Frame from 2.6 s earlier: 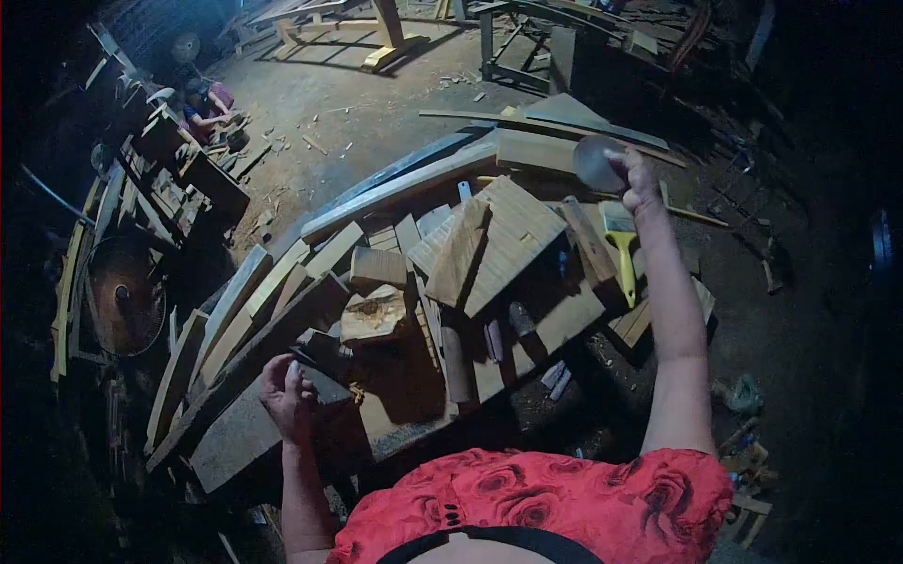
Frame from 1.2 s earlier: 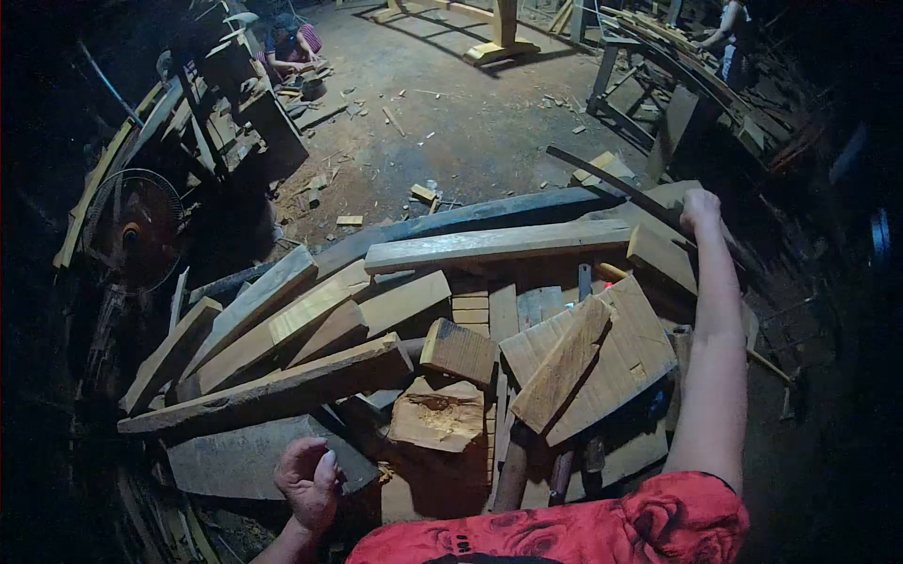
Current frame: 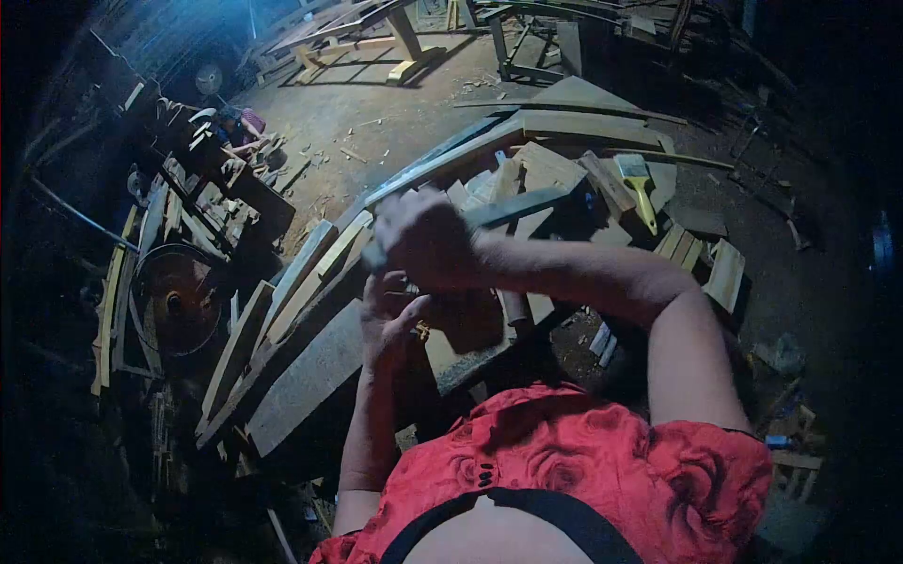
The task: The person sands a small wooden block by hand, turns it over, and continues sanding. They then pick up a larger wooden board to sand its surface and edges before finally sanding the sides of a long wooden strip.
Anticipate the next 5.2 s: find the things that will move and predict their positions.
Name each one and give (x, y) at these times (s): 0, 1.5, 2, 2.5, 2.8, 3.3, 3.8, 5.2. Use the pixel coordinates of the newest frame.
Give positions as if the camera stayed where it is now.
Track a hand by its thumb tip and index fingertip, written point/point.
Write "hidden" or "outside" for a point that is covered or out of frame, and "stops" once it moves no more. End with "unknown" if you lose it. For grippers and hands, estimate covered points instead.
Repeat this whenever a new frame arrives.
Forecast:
round sandpaper disc: (377, 254) (368, 313) (468, 247) (523, 220) (364, 323) (499, 232) (527, 216) (486, 232)
gray-green wooden slat: (480, 219) (443, 270) (429, 275) (425, 278) (439, 273) stops
left hand: (413, 295)/(398, 275) (403, 321)/(392, 300) (396, 313)/(391, 293) (399, 318)/(392, 295) (387, 325)/(387, 305) (393, 317)/(393, 295) (397, 318)/(392, 295) (403, 314)/(391, 293)
right hand: (403, 250)/(404, 234) (389, 342)/(362, 321) (460, 260)/(455, 242) (506, 238)/(501, 221) (390, 346)/(370, 327) (484, 250)/(477, 233) (512, 230)/(508, 216) (489, 248)/(480, 230)

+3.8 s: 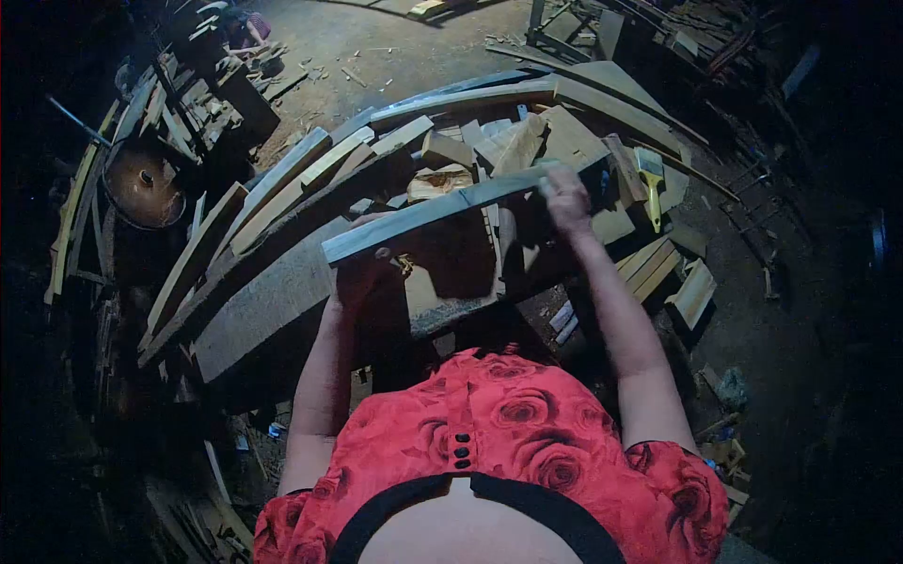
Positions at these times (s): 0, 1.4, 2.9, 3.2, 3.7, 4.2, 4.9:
round sandpaper disc: (550, 175) (507, 178) (500, 173) (505, 172) (563, 167) (417, 208) (570, 160)
gray-green wooden slat: (442, 207) (444, 201) (461, 190) stops
left hand: (394, 247)/(390, 219) (399, 243)/(391, 216) (388, 235)/(377, 216) (388, 235)/(376, 216) (391, 238)/(378, 221) (383, 238)/(374, 223) (379, 231)/(375, 217)
right hand: (532, 184)/(530, 169) (505, 195)/(501, 174) (495, 192)/(489, 169) (491, 188)/(490, 171) (539, 170)/(540, 158) (428, 232)/(419, 204) (560, 158)/(565, 144)

